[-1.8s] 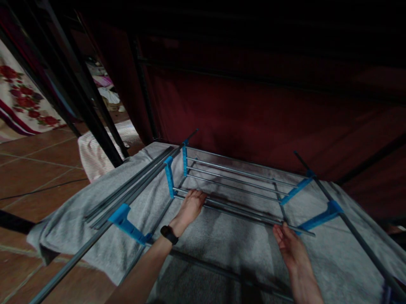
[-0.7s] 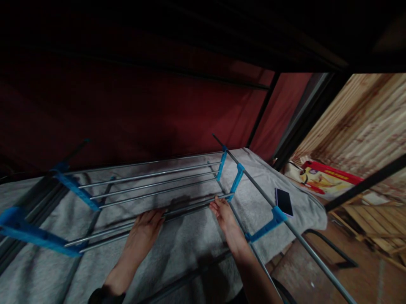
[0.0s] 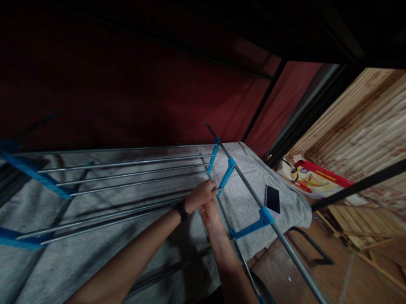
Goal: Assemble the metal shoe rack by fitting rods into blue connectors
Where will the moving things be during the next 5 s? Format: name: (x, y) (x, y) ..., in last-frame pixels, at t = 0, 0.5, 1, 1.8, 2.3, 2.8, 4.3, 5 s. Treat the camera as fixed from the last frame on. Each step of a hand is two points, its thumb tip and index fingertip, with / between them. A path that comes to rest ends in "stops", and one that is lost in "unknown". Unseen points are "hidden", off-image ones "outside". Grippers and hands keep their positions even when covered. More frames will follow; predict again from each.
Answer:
metal rod: (143, 209) (148, 207) (148, 207) (149, 206) (147, 205) (146, 206) (146, 205) (152, 205)
right hand: (201, 195)/(202, 193) (207, 201)/(208, 201) (223, 190)/(222, 184) (221, 193)/(222, 187) stops

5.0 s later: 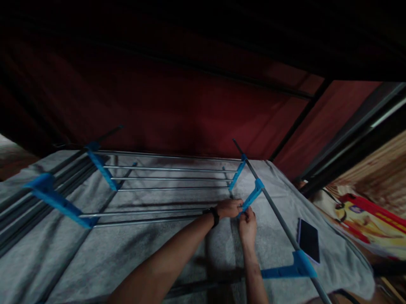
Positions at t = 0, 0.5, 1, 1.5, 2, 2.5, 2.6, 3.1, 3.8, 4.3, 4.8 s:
left hand: (242, 211)/(242, 212) (232, 216)/(230, 210) (187, 219)/(186, 212) (189, 218)/(186, 214) (151, 234)/(156, 233) (88, 238)/(89, 231) (91, 237)/(91, 230) (91, 235)/(93, 231) stops

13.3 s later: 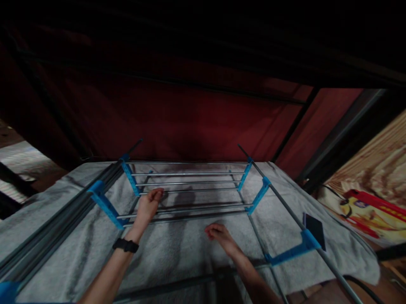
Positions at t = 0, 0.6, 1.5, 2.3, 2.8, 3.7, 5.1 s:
left hand: (163, 191)/(163, 191) (184, 216)/(185, 212) (187, 217)/(182, 216) (183, 218)/(179, 214) (178, 218)/(173, 215) (174, 213)/(171, 213) (175, 213)/(172, 213)
right hand: (207, 230)/(206, 233) (213, 228)/(211, 227) (248, 207)/(247, 206) stops

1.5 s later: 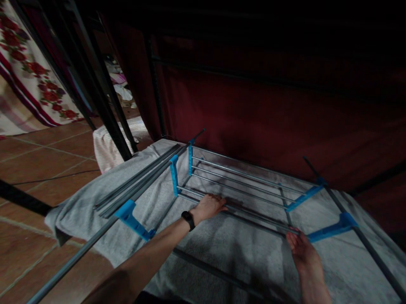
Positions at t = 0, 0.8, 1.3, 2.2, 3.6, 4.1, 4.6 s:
left hand: (227, 210)/(222, 207) (223, 209)/(220, 204) (219, 207)/(214, 202) (217, 201)/(213, 200) (217, 202)/(214, 200) stops

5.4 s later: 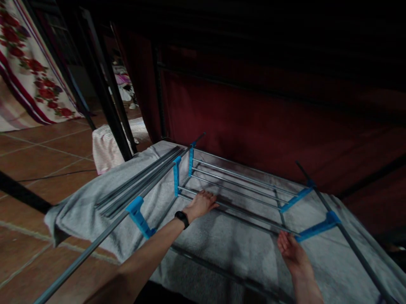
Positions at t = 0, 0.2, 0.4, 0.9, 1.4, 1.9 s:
left hand: (218, 206)/(214, 203) (217, 205)/(214, 203) (216, 204)/(212, 202) (215, 205)/(211, 201) (216, 205)/(211, 204) (222, 193)/(227, 189)
right hand: (287, 234)/(285, 235) (290, 238)/(291, 237) (282, 234)/(284, 230) (270, 228)/(273, 228) (270, 234)/(271, 225) (252, 241)/(251, 235)

